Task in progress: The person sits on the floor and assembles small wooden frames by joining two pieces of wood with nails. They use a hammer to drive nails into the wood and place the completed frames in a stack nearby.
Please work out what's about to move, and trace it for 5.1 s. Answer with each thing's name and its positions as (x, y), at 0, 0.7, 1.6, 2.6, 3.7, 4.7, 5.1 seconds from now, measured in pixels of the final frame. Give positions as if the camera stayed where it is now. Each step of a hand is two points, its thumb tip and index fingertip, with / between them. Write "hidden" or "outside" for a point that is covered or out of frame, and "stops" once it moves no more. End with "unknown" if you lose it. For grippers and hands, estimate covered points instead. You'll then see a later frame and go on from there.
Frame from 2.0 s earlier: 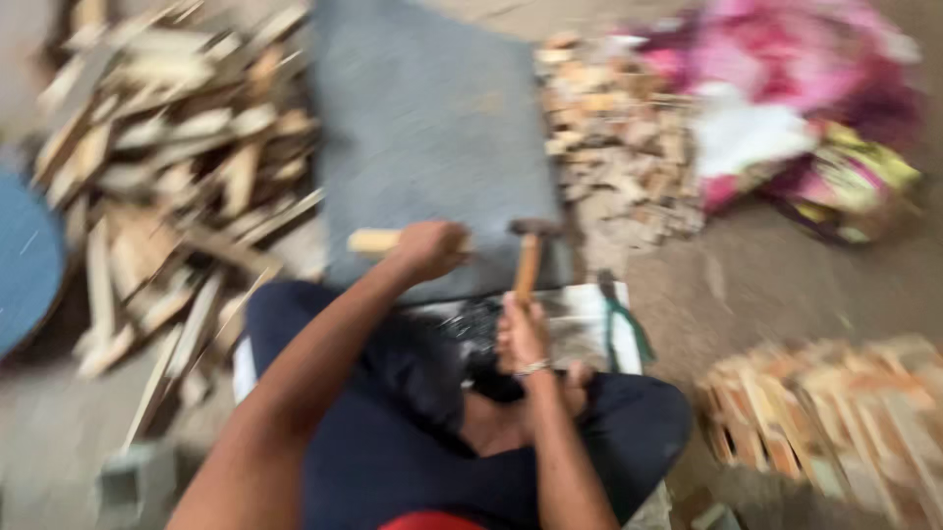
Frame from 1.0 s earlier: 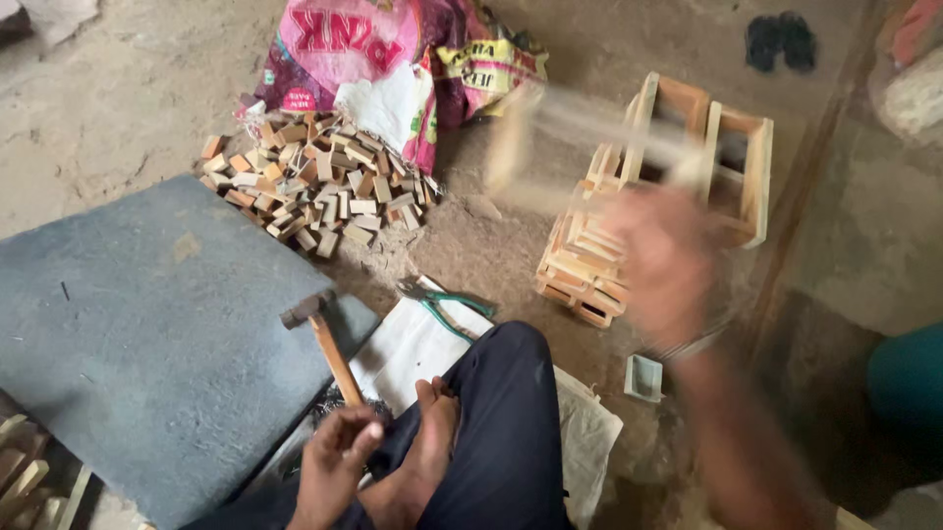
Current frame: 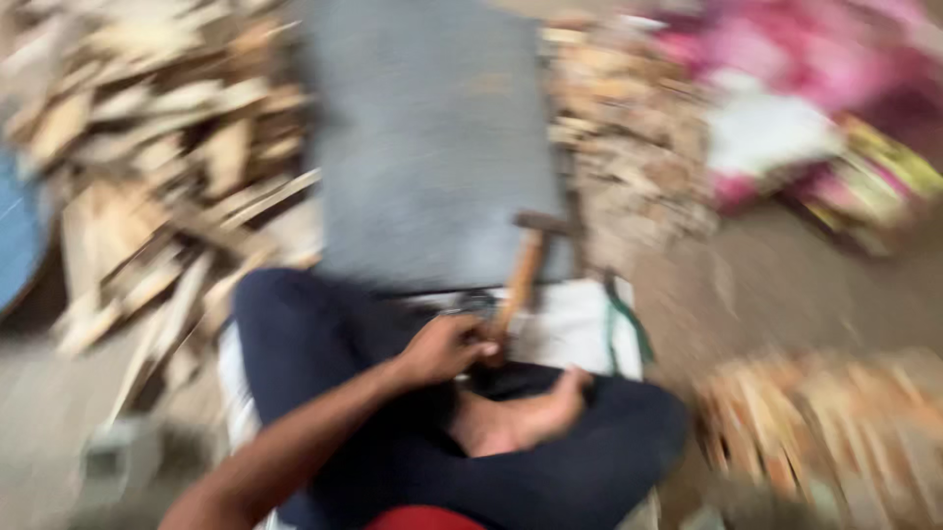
long orange-tan wooden strip: hidden (232, 214) (477, 335) (428, 244) (439, 218) (398, 234) (398, 247)
small wooden block: hidden hidden hidden hidden (496, 295) (461, 289) (467, 291)
left hand: (488, 351)/(486, 344) (235, 219)/(217, 199) (452, 352)/(479, 340) (450, 256)/(455, 232) (443, 217)/(457, 208) (439, 225)/(438, 204) (434, 270)/(447, 244)
right hand: (880, 393)/(922, 397) (493, 380)/(502, 358) (508, 312)/(524, 269) (576, 235)/(574, 227) (499, 302)/(511, 276) (460, 291)/(471, 274) (478, 262)/(465, 265)

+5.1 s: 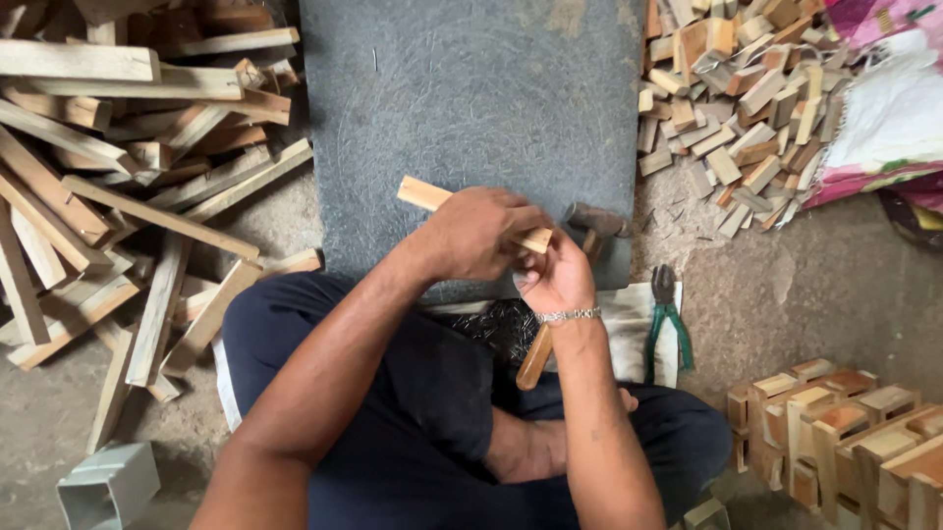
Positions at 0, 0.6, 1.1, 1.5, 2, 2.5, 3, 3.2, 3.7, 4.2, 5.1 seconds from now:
hammer with wooden handle: (564, 291) (564, 291) (564, 291) (564, 291) (564, 291) (564, 291) (589, 284) (597, 295) (745, 409) outside (592, 296)
long orange-tan wooden strip: (474, 215) (465, 219) (457, 216) (461, 213) (463, 214) (462, 213) (466, 198) (464, 191) (468, 189) (466, 193) (548, 240)
small wooden block: (533, 258) (528, 247) (518, 245) (521, 244) (518, 243) (520, 240) (531, 222) (530, 216) (534, 214) (531, 216) (583, 245)
left hand: (521, 256)/(543, 226) (521, 249)/(531, 220) (523, 247)/(526, 220) (519, 249)/(529, 219) (517, 245)/(531, 218) (523, 244)/(530, 215) (519, 223)/(529, 208) (519, 214)/(528, 204) (524, 215)/(518, 204) (518, 217)/(518, 204) (557, 264)/(560, 220)
right hand: (552, 222)/(537, 225) (518, 243)/(537, 203) (515, 243)/(524, 219) (526, 241)/(532, 211) (523, 240)/(530, 212) (522, 237)/(533, 203) (561, 301)/(555, 299) (566, 315)/(572, 311) (623, 369)/(645, 344) (752, 471)/(745, 443) (565, 303)/(621, 286)

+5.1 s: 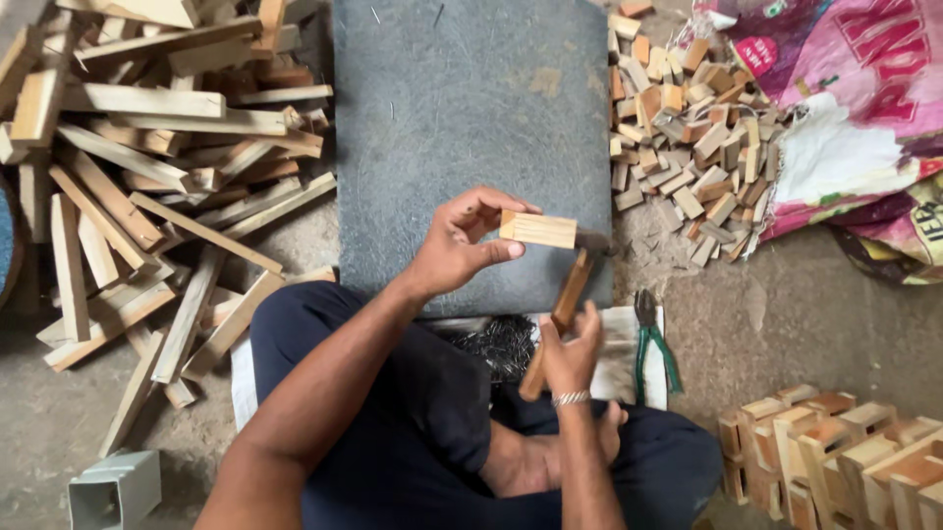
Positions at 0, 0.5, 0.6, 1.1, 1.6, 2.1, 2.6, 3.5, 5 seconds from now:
hammer with wooden handle: (567, 305) (570, 295) (570, 295) (570, 295) (570, 295) (570, 295) (570, 295) (570, 295) (589, 298)
long orange-tan wooden strip: (513, 227) (559, 255) (563, 261) (564, 173) (530, 168) (524, 220) (532, 227) (569, 225) (509, 229)
small wooden block: (541, 230) (532, 199) (518, 216) (502, 214) (486, 212) (469, 209) hidden hidden hidden
small wooden block: hidden hidden hidden (653, 166) (656, 203) (578, 238) (591, 237) (600, 241) (580, 242)
left hand: (521, 246)/(521, 210) (525, 256)/(518, 201) (534, 288)/(552, 258) (514, 230)/(522, 202) (508, 228)/(503, 190) (491, 256)/(489, 240) (524, 261)/(530, 241) (523, 262)/(527, 241) (513, 253)/(529, 192)
right hand: (544, 313)/(592, 295) (547, 287)/(543, 281) (546, 292)/(535, 289) (630, 210)/(625, 187) (632, 248)/(630, 235) (525, 258)/(541, 254) (516, 259)/(530, 240) (518, 261)/(523, 237) (572, 310)/(566, 299)

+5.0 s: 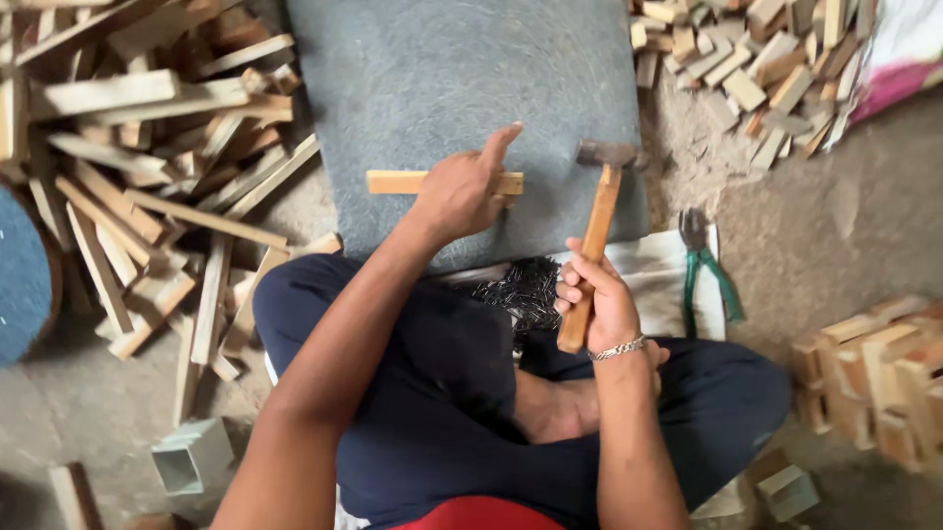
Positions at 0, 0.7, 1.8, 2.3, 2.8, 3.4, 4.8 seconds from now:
hammer with wooden handle: (594, 240) (759, 353) (605, 230) (604, 245) (605, 240) (580, 245) (580, 245)
long orange-tan wooden strip: (445, 183) (379, 204) (504, 189) (469, 223) (469, 223) (469, 223) (444, 187)
small wooden block: hidden (332, 199) (576, 181) (530, 219) (530, 219) (530, 219) (516, 206)
small wooden block: (513, 193) (386, 235) (417, 191) (381, 236) (381, 236) (381, 236) (376, 158)
long pale wooden strip: hidden hidden hidden hidden (267, 160) (431, 276) (444, 184)
left hand: (504, 197)/(510, 123) (490, 187)/(500, 95) (452, 153)/(446, 137) (320, 168)/(316, 155) (292, 179)/(289, 176) (382, 276)/(390, 255) (481, 208)/(489, 166)
right hand: (576, 255)/(571, 241) (545, 303)/(560, 292) (576, 229)/(579, 248) (567, 252)/(572, 263) (569, 250)/(573, 260) (501, 343)/(529, 320) (514, 210)/(520, 179)

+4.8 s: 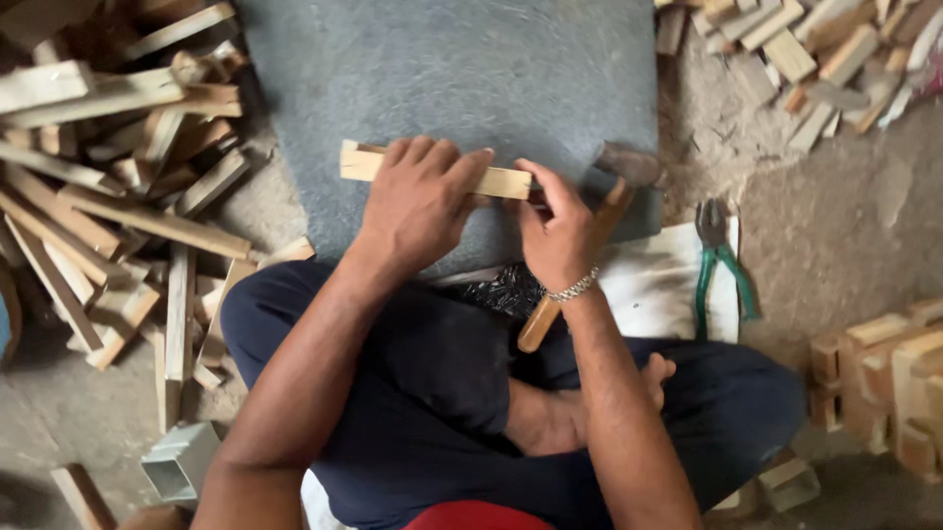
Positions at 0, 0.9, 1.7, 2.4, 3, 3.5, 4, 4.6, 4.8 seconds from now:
hammer with wooden handle: (589, 243) (589, 243) (589, 243) (754, 514) (613, 282) (586, 230) (632, 224) stops
long orange-tan wooden strip: (436, 177) hidden hidden (423, 180) (411, 180) (437, 169) hidden hidden hidden
long pale wooden strip: (436, 172) (438, 175) (427, 172) (419, 162) (404, 166) (434, 150) (450, 151) (441, 156) (439, 157)
left hand: (479, 199)/(487, 151) (506, 199)/(515, 165) (500, 201)/(505, 165) (488, 182)/(473, 70) (484, 187)/(466, 78) (395, 111)/(349, 86) (411, 165)/(345, 141) (517, 197)/(525, 153) (515, 193)/(517, 157)
right hand: (519, 196)/(524, 161) (520, 198)/(522, 158) (548, 257)/(602, 238) (615, 403)/(633, 374) (557, 312)/(573, 297) (553, 252)/(582, 227) (510, 187)/(529, 149) (501, 185)/(518, 145) (498, 179)/(514, 144)

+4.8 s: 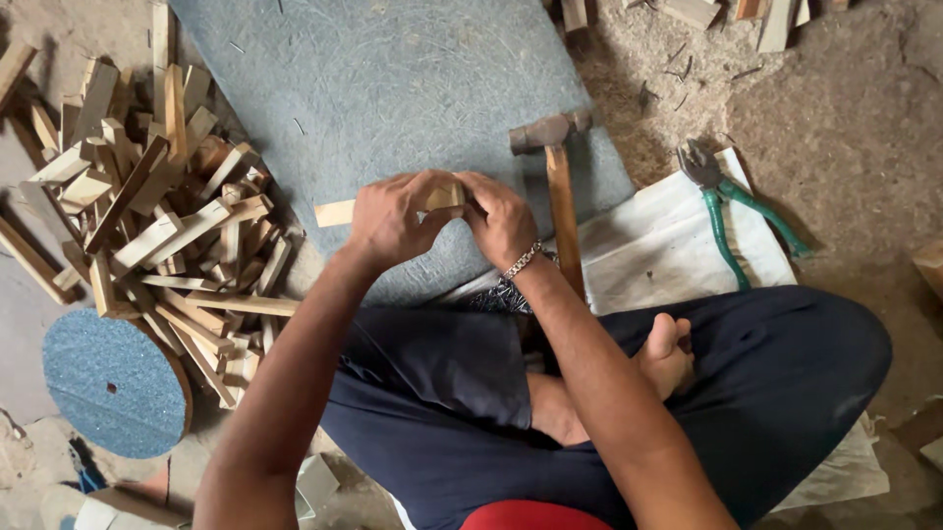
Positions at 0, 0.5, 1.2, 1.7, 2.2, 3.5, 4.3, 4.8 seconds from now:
hammer with wooden handle: (563, 209) (563, 209) (563, 209) (563, 209) (540, 241) (769, 291) (514, 192) (478, 255)
long pale wooden strip: (389, 205) (374, 206) (388, 209) (393, 207) (386, 207) (401, 190) (342, 159) (367, 118)
left hand: (457, 214)/(447, 185) (451, 211)/(443, 180) (457, 215)/(448, 184) (455, 215)/(456, 184) (452, 210)/(443, 181) (455, 202)/(426, 107) (422, 165)/(411, 113) (291, 152)/(285, 134)
right hand: (460, 205)/(457, 173) (462, 206)/(453, 178) (465, 204)/(460, 177) (478, 220)/(484, 175) (517, 266)/(527, 247) (554, 315)/(591, 252) (502, 232)/(510, 241) (434, 297)/(448, 270)

